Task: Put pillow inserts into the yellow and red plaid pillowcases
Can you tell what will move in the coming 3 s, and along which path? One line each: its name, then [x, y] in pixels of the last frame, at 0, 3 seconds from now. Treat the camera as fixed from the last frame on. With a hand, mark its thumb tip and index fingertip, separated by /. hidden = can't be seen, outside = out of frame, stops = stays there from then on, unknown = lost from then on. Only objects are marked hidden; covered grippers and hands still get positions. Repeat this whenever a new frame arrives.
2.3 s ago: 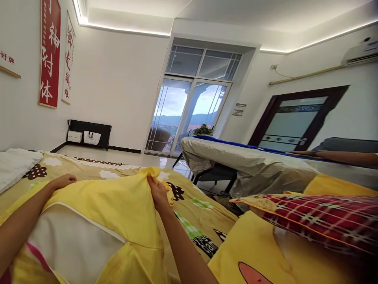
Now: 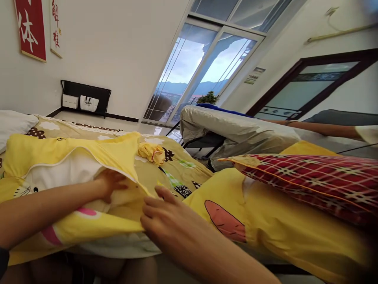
yellow bunny pillowcase: [77, 193] [60, 188]
white pillow insert: [68, 175] [84, 204]
left hand: [110, 201]/[126, 188] [126, 183]/[129, 183]
right hand: [142, 219]/[144, 235] [135, 180]/[136, 179]

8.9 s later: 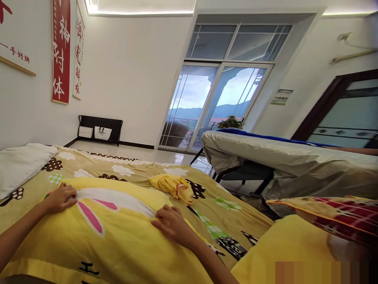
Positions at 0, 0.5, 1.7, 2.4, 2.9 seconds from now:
yellow bunny pillowcase: [109, 233] [112, 230] [102, 240] stops
left hand: [78, 199]/[75, 202] [76, 183]/[73, 186] [73, 201]/[65, 210] [77, 191]/[82, 184] [94, 212]/[96, 197]
right hand: [150, 219]/[157, 225] [156, 205]/[160, 211] [142, 220]/[145, 232] [147, 213]/[142, 204] [116, 218]/[117, 203]

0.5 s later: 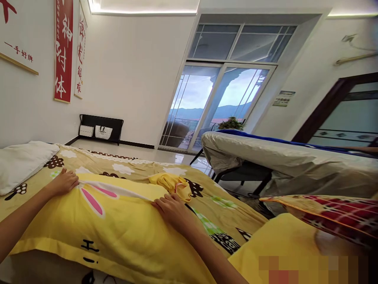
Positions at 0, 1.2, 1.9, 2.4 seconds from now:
yellow bunny pillowcase: [112, 225] [103, 234] stops
left hand: [78, 180]/[75, 182] [75, 197]/[67, 206] [79, 187]/[84, 181] [95, 208]/[97, 194]
right hand: [155, 202]/[158, 207] [141, 216]/[143, 227] [146, 209]/[142, 201] [116, 214]/[117, 199]

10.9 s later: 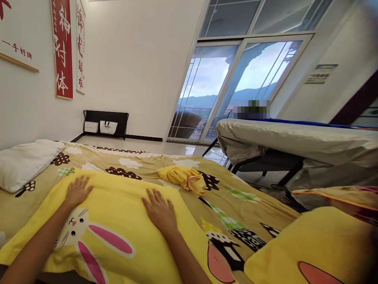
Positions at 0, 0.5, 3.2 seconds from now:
yellow bunny pillowcase: [115, 225] [117, 226] [120, 213]
left hand: [92, 187]/[88, 178] [72, 193]/[72, 185] [116, 221]/[117, 202]
right hand: [144, 199]/[147, 190] [178, 222]/[179, 216] [135, 225]/[134, 205]

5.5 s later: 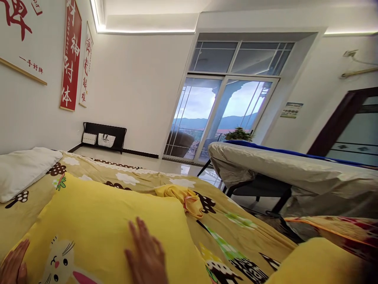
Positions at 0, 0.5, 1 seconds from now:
yellow bunny pillowcase: [106, 233] [113, 233] [118, 236]
left hand: [25, 262]/[26, 241] [98, 204]/[102, 192] [116, 210]/[115, 198]
right hand: [131, 250]/[133, 227] [115, 258]/[118, 235] [126, 208]/[124, 206]

